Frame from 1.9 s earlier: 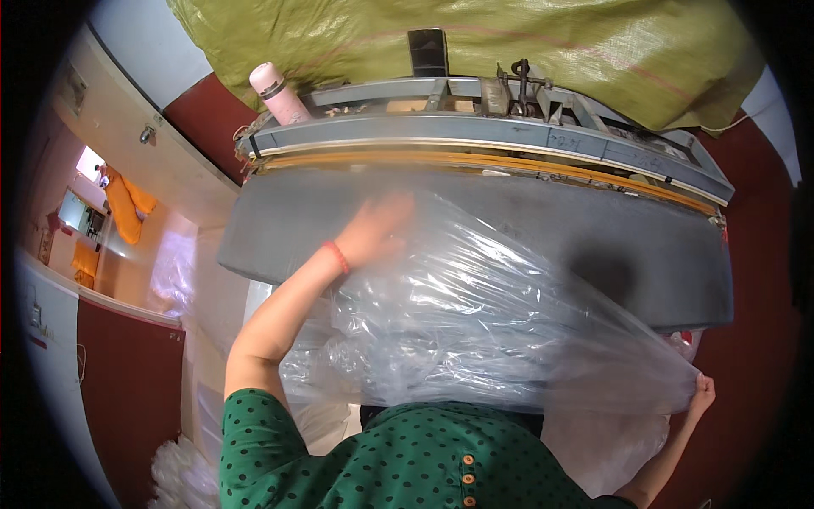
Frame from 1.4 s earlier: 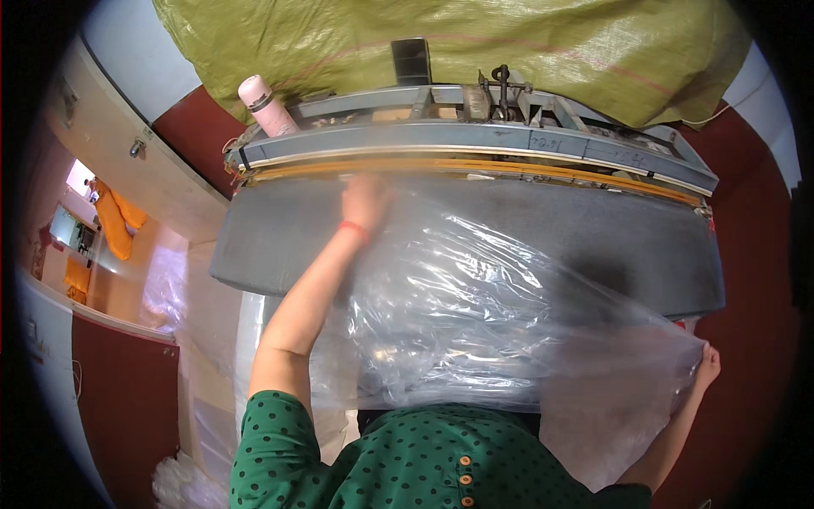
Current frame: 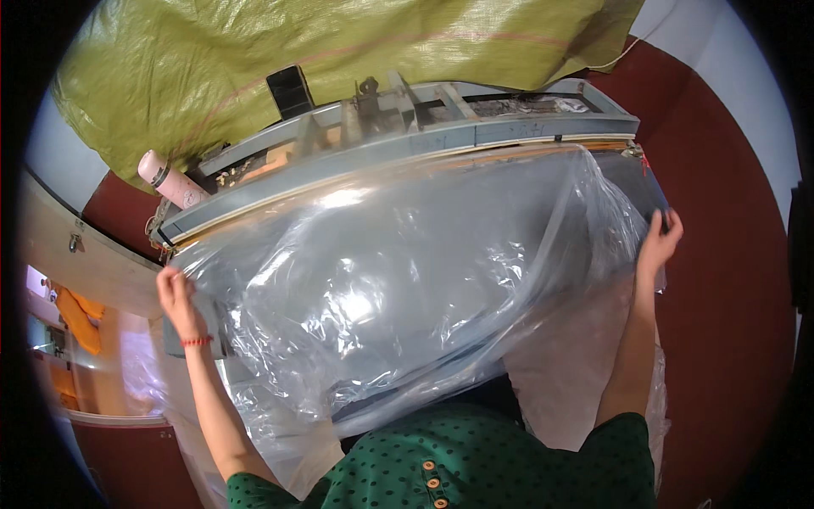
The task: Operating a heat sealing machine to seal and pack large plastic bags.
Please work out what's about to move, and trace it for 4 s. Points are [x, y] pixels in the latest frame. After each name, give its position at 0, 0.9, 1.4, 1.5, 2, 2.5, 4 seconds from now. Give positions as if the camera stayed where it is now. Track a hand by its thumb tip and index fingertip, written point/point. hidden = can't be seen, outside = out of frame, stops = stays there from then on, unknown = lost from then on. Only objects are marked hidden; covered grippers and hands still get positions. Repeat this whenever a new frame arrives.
large clear plastic bag: [401, 286] [339, 325] [289, 363] [289, 363] [315, 356] [316, 377] [363, 315]
left hand: [179, 274]/[179, 272] [205, 384]/[207, 380] [201, 357]/[198, 338] [254, 314]/[252, 291] [317, 277]/[310, 275] [320, 320]/[314, 315] [190, 284]/[178, 276]
right hand: [659, 212]/[672, 211] [413, 146]/[401, 130] [361, 214]/[351, 205] [364, 245]/[355, 236] [346, 280]/[344, 275] [337, 272]/[334, 267] [671, 206]/[671, 205]

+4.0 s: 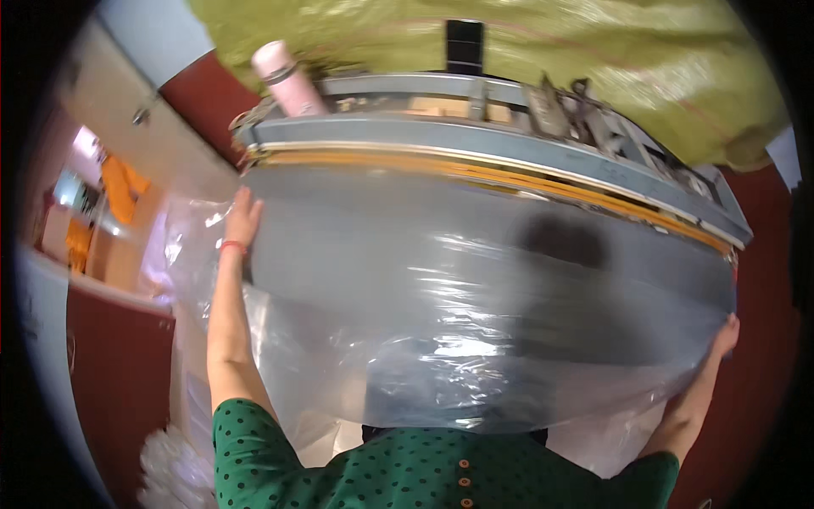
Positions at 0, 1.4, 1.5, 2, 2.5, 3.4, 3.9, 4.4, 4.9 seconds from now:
large clear plastic bag: [458, 312] [591, 393] [587, 374] [531, 333] [571, 337] [600, 341] [530, 342] [459, 415] [448, 298]
left hand: [258, 204]/[246, 191] [542, 463]/[550, 472] [485, 412]/[502, 408] [552, 392]/[570, 378] [573, 386]/[584, 373] [646, 380]/[645, 382] [600, 487]/[604, 491] [112, 332]/[113, 302] [267, 274]/[268, 236]
right hand: [731, 312]/[731, 312] [725, 294]/[719, 296] [727, 298]/[721, 300] [725, 296]/[720, 300] [724, 289]/[717, 293] [724, 294]/[717, 299] [724, 295]/[720, 297] [723, 291]/[721, 294] [727, 297]/[725, 301]

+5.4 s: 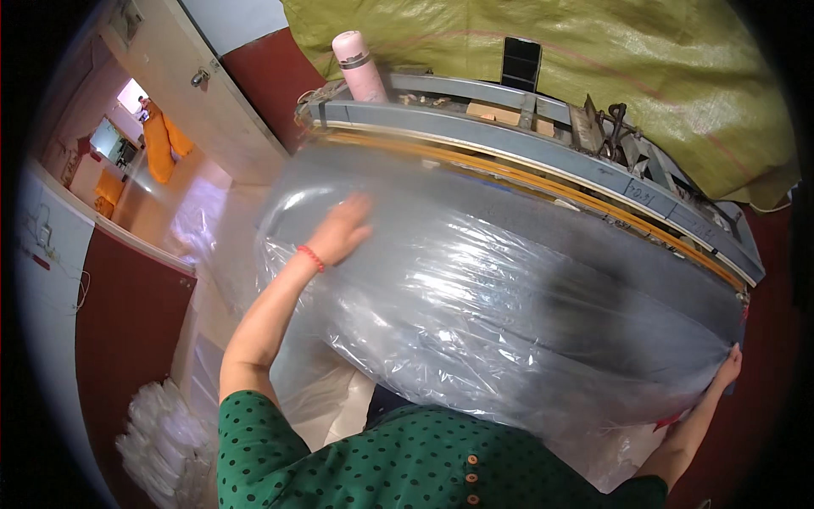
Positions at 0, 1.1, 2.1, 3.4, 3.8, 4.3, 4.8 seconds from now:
large clear plastic bag: [477, 318] [542, 311] [551, 290] [515, 354] [523, 343] [591, 334] [597, 350]
left hand: [363, 221]/[365, 201] [350, 158]/[349, 162] [348, 136]/[351, 139] [349, 350]/[349, 349] [236, 215]/[241, 212] [314, 145]/[302, 135] [610, 431]/[636, 408]
right hand: [736, 346]/[734, 348] [760, 341]/[760, 335] [740, 285]/[734, 287] [734, 325]/[732, 327] [742, 359]/[740, 363] [737, 366]/[734, 370] [739, 360]/[736, 363]

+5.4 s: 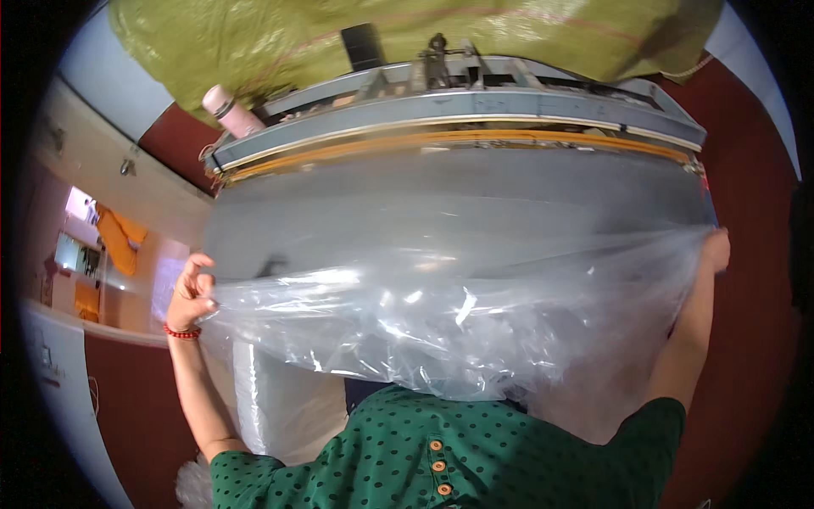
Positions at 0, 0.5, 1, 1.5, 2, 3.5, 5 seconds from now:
large clear plastic bag: [452, 312] [439, 280] [422, 290] [447, 296] [467, 235] [465, 274] [455, 245]
left hand: [202, 294]/[195, 250] [304, 272]/[304, 234] [293, 233]/[286, 224] [298, 211]/[295, 209] [244, 174]/[245, 180] [293, 256]/[287, 235] [301, 159]/[304, 162]
right hand: [718, 229]/[719, 233] [721, 232]/[724, 236] [730, 237]/[731, 240] [760, 264]/[753, 262] [678, 158]/[679, 164] [654, 212]/[660, 220] [618, 141]/[621, 146]

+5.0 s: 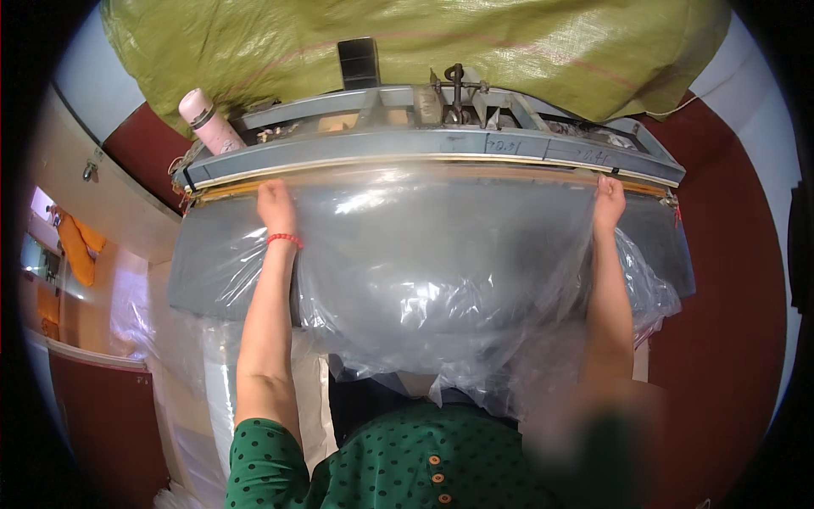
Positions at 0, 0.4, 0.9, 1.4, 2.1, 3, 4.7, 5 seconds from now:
large clear plastic bag: [445, 280] [440, 278] [457, 297] [427, 351] [398, 319] [408, 328] [415, 324] [433, 306]
left hand: [279, 181]/[282, 185] [261, 186]/[267, 185] [357, 216]/[355, 221] [398, 265]/[390, 259] [393, 447]/[408, 443] [324, 412]/[322, 380] [300, 225]/[293, 208] [279, 207]/[278, 208]
right hand: [602, 178]/[603, 181] [608, 179]/[614, 181] [685, 248]/[689, 251] [425, 268]/[420, 243] [594, 177]/[590, 173] [676, 246]/[675, 248] [715, 290]/[710, 285] [707, 266]/[704, 261]

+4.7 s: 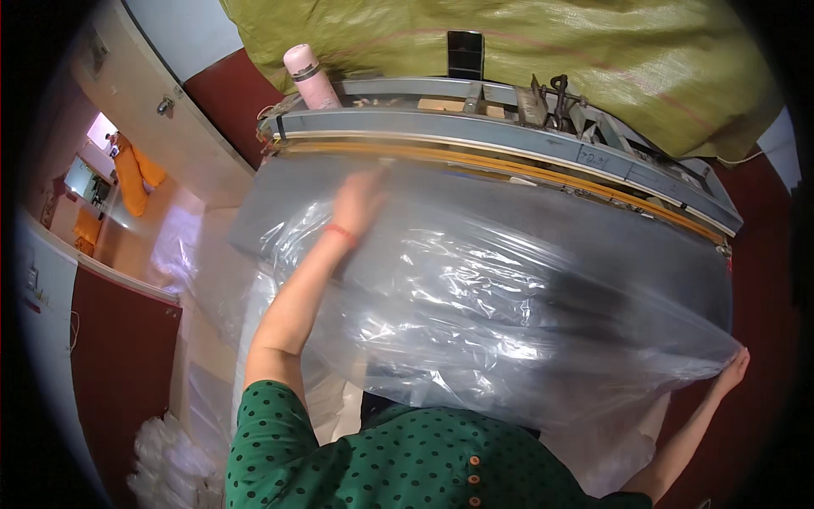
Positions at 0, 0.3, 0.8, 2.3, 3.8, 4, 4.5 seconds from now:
large clear plastic bag: [477, 312] [498, 298] [518, 274] [487, 305] [458, 322] [450, 286] [475, 305]
left hand: [388, 193]/[384, 175] [371, 171]/[369, 171] [325, 144]/[326, 152] [346, 344]/[349, 327] [216, 212]/[212, 208] [199, 151]/[196, 138] [339, 272]/[338, 240]
right hand: [747, 350]/[743, 344] [745, 324]/[743, 319] [707, 231]/[703, 236] [700, 288]/[700, 293] [697, 289]/[697, 294] [697, 289]/[698, 295] [709, 316]/[708, 322]

